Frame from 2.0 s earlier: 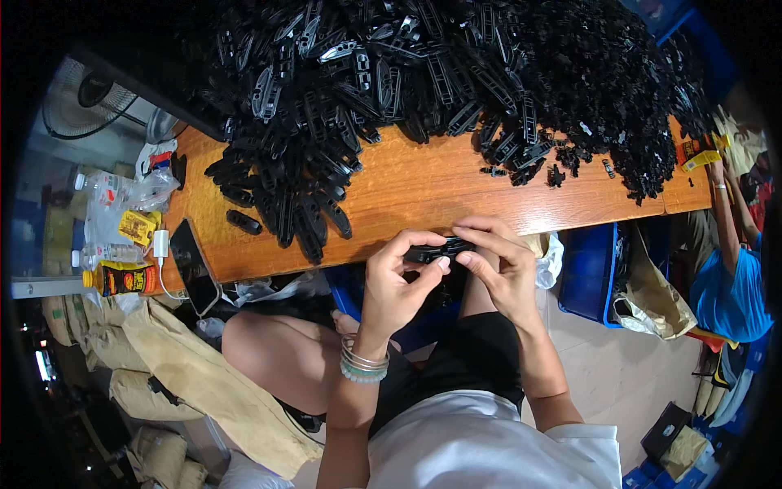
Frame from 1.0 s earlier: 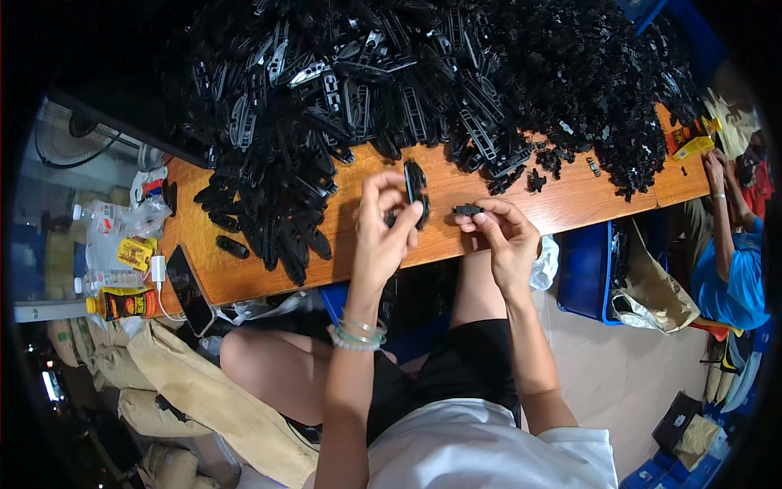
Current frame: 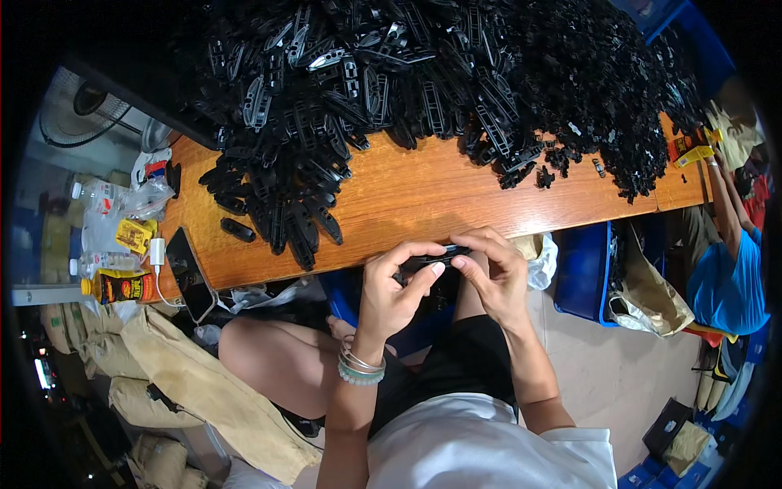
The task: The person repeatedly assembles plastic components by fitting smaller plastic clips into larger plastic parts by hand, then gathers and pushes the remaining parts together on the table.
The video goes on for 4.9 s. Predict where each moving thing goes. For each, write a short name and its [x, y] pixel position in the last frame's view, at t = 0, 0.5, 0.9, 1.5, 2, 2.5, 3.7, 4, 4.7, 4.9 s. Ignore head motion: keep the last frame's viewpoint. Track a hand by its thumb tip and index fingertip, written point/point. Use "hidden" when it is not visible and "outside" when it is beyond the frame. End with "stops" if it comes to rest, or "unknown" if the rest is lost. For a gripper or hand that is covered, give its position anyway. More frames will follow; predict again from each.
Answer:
black oblong plastic part: hidden hidden hidden hidden hidden hidden [427, 152] [390, 211] [431, 279] [428, 280]
heap of small black plastic clips: [584, 79] [584, 79] [600, 73] [601, 78] [589, 79] [593, 86] [574, 91] stops
left hand: [439, 268]/[441, 252] [492, 186]/[502, 154] [537, 138]/[536, 110] [531, 182]/[521, 163] [547, 195]/[543, 160] [501, 207]/[498, 171] [430, 163]/[409, 153] [419, 219]/[400, 201] [433, 288]/[433, 269] [427, 288]/[429, 270]
right hand: [452, 263]/[452, 241] [565, 167]/[567, 153] [541, 113]/[550, 93] [546, 133]/[546, 113] [537, 110]/[543, 94] [493, 118]/[496, 100] [512, 207]/[515, 192] [527, 207]/[529, 194] [448, 290]/[444, 265] [444, 290]/[442, 265]

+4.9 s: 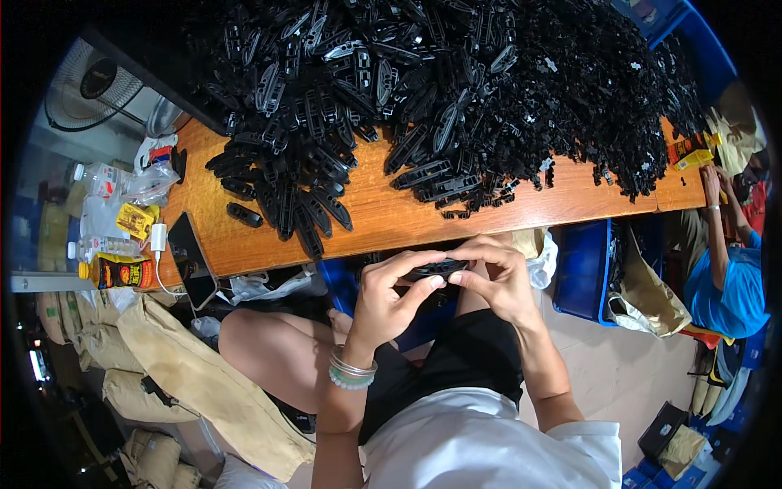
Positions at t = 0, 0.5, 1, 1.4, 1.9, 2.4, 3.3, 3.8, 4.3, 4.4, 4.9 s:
black oblong plastic part: hidden hidden [399, 116] [429, 219] [413, 250] [422, 278] hidden hidden hidden hidden hidden
black oblong plastic part: [447, 187] [447, 187] [447, 187] [447, 187] [447, 187] [447, 187] [448, 187] [425, 185] [431, 242] [425, 247] [415, 264]
left hand: [435, 277]/[437, 259] [414, 141]/[406, 131] [401, 126]/[389, 121] [434, 240]/[429, 234] [429, 261]/[419, 243] [423, 284]/[422, 270] [438, 203]/[435, 180] [428, 200]/[410, 184] [434, 253]/[432, 231] [434, 258]/[431, 235] [424, 269]/[422, 252]
right hand: [451, 280]/[450, 255] [456, 196]/[455, 181] [460, 194]/[461, 181] [450, 213]/[445, 196] [446, 254]/[436, 243] [440, 286]/[439, 266] [479, 208]/[478, 196] [490, 199]/[490, 187] [467, 239]/[467, 229] [457, 248]/[454, 238] [441, 273]/[439, 251]

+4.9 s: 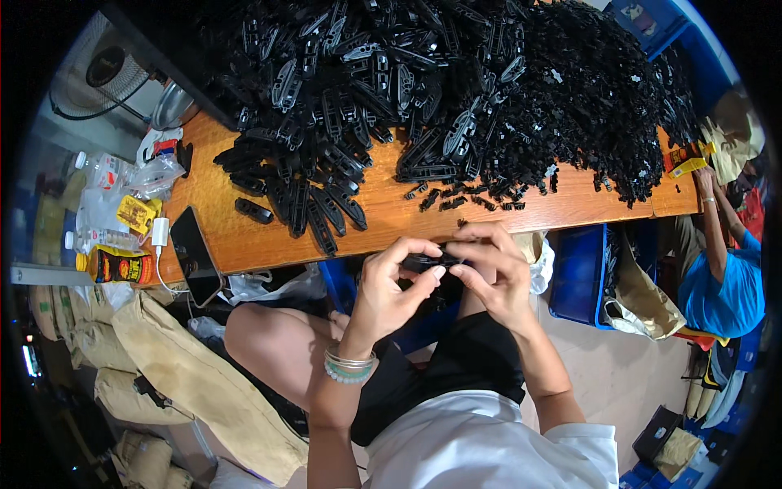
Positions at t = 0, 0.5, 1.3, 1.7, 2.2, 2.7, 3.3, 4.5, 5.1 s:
black oblong plastic part: [321, 232] [323, 229] [383, 252] [412, 283] [413, 289] hidden hidden hidden hidden
black oblong plastic part: [330, 213] [330, 213] [330, 213] [330, 213] [330, 213] [331, 207] [380, 248] [417, 274] hidden
black oblong plastic part: [349, 208] [349, 208] [349, 208] [349, 208] [349, 208] [349, 208] [349, 208] [349, 208] [332, 216]
black oblong plastic part: hidden [325, 285] [365, 297] [385, 303] [388, 304] hidden hidden hidden hidden
small black plastic clip: [463, 224] [466, 225] [440, 252] [426, 279] hidden hidden hidden hidden hidden
small black plastic clip: hidden hidden hidden hidden hidden [455, 204] [451, 219] hidden hidden
left hand: [437, 267]/[435, 251] [326, 248]/[323, 256] [380, 272]/[369, 267] [426, 291]/[414, 274] [423, 294]/[419, 279] [348, 225]/[336, 230] [393, 267]/[378, 249] [424, 278]/[423, 267] [354, 226]/[333, 216]
right hand: [454, 271]/[453, 250] [479, 236]/[483, 225] [446, 262]/[454, 257] [439, 284]/[436, 275] [436, 293]/[433, 273] [468, 211]/[468, 199] [464, 223]/[459, 210] [434, 277]/[436, 260] [440, 218]/[440, 207]

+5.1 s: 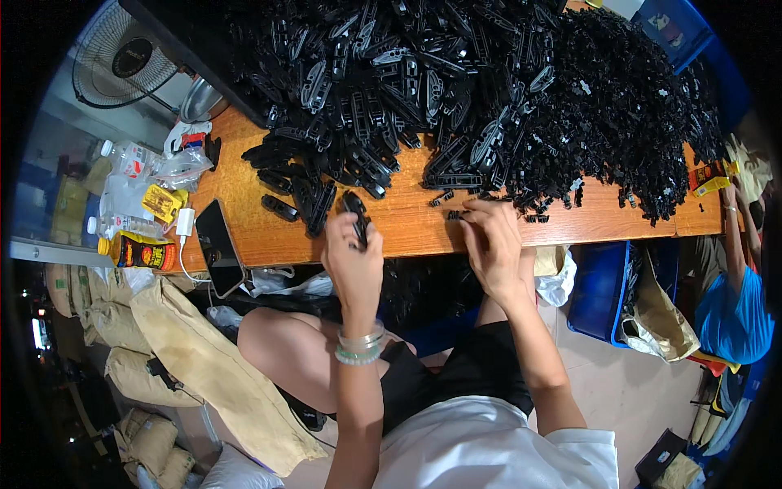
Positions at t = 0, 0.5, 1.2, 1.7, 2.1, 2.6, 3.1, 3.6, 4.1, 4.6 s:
black oblong plastic part: [357, 218] [446, 268] [438, 271] [425, 295] hidden hidden hidden hidden hidden hidden
black oblong plastic part: hidden hidden hidden hidden hidden [384, 224] [440, 256] [423, 278] hidden hidden
black oblong plastic part: hidden hidden hidden hidden hidden [366, 178] [366, 178] [366, 178] [366, 178] [368, 216]
black oblong plastic part: hidden [408, 291] [406, 293] hidden hidden hidden hidden hidden [379, 253] hidden
small black plastic clip: [456, 215] [453, 259] hidden hidden hidden hidden hidden hidden hidden hidden
small black plastic clip: hidden hidden hidden hidden hidden [441, 213] [452, 258] [439, 277] hidden hidden
left hand: [378, 229]/[358, 218] [445, 280]/[425, 241] [445, 277]/[432, 263] [436, 293]/[433, 278] [358, 174]/[361, 152] [392, 232]/[377, 222] [434, 269]/[424, 234] [438, 286]/[432, 267] [380, 212]/[378, 225] [370, 230]/[358, 223]
right hand: [463, 226]/[464, 215] [464, 264]/[457, 252] [462, 282]/[464, 263] [454, 269]/[449, 254] [446, 210]/[446, 198] [450, 226]/[452, 217] [457, 263]/[460, 254] [463, 288]/[457, 274] [439, 226]/[436, 208] [435, 226]/[435, 218]

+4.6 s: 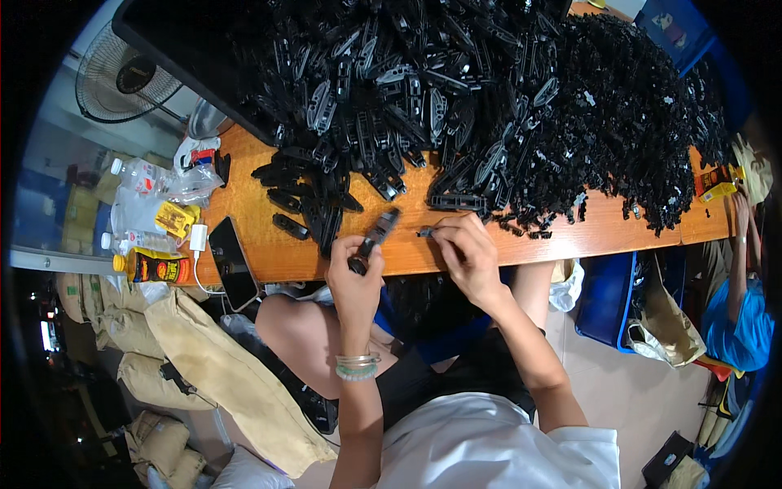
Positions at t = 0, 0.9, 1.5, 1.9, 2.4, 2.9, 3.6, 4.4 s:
black oblong plastic part: [374, 238] [432, 292] hidden hidden hidden hidden hidden hidden
black oblong plastic part: [458, 202] [458, 202] [465, 205] [421, 253] [434, 277] [443, 282] hidden hidden
black oblong plastic part: hidden hidden hidden hidden hidden hidden [486, 188] [456, 274]
small black plastic clip: hidden hidden [474, 222] [466, 241] [452, 273] hidden hidden hidden
left hand: [376, 249]/[364, 243] [435, 301]/[426, 290] [445, 218]/[446, 200] [437, 260]/[427, 238] [449, 286]/[444, 265] [447, 287]/[446, 271] [484, 207]/[470, 194] [453, 285]/[451, 266]
right hand: [439, 244]/[439, 238] [446, 302]/[447, 278] [482, 234]/[485, 224] [476, 255]/[475, 245] [463, 277]/[462, 268] [455, 292]/[457, 275] [509, 224]/[509, 218] [485, 272]/[480, 261]

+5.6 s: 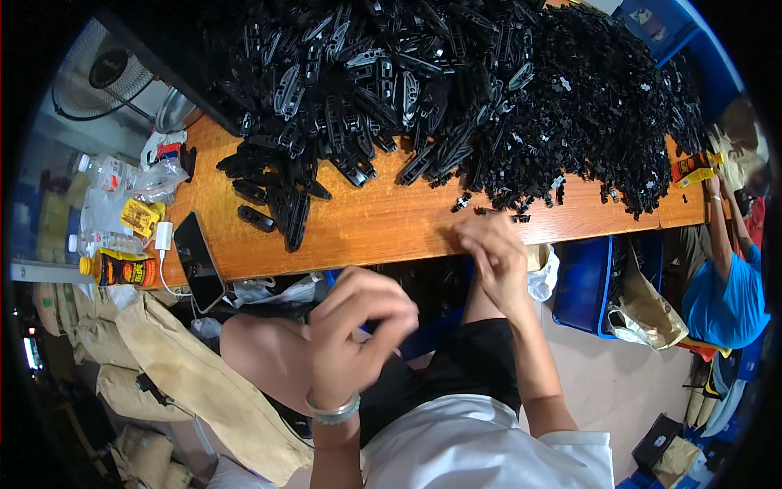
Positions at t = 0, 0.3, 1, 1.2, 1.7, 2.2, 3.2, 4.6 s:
black oblong plastic part: [415, 166] [415, 166] [415, 166] [415, 166] [422, 158] [414, 257] hidden hidden
black oblong plastic part: hidden hidden hidden hidden hidden [349, 169] [349, 169] [406, 262]
small black plastic clip: [462, 202] [459, 202] [450, 203] [447, 204] [441, 212] [434, 257] hidden hidden
left hand: [420, 327]/[412, 305] outside/[393, 475] [448, 466]/[434, 445] [436, 339]/[430, 319] [417, 174]/[409, 155] [427, 268]/[411, 232] [363, 201]/[362, 210] [412, 270]/[400, 255]
right hand: [466, 244]/[460, 230] [463, 212]/[454, 200] [468, 217]/[455, 204] [466, 216]/[457, 202] [457, 229]/[457, 217] [442, 256]/[442, 246] [448, 203]/[444, 188] [432, 272]/[433, 250]

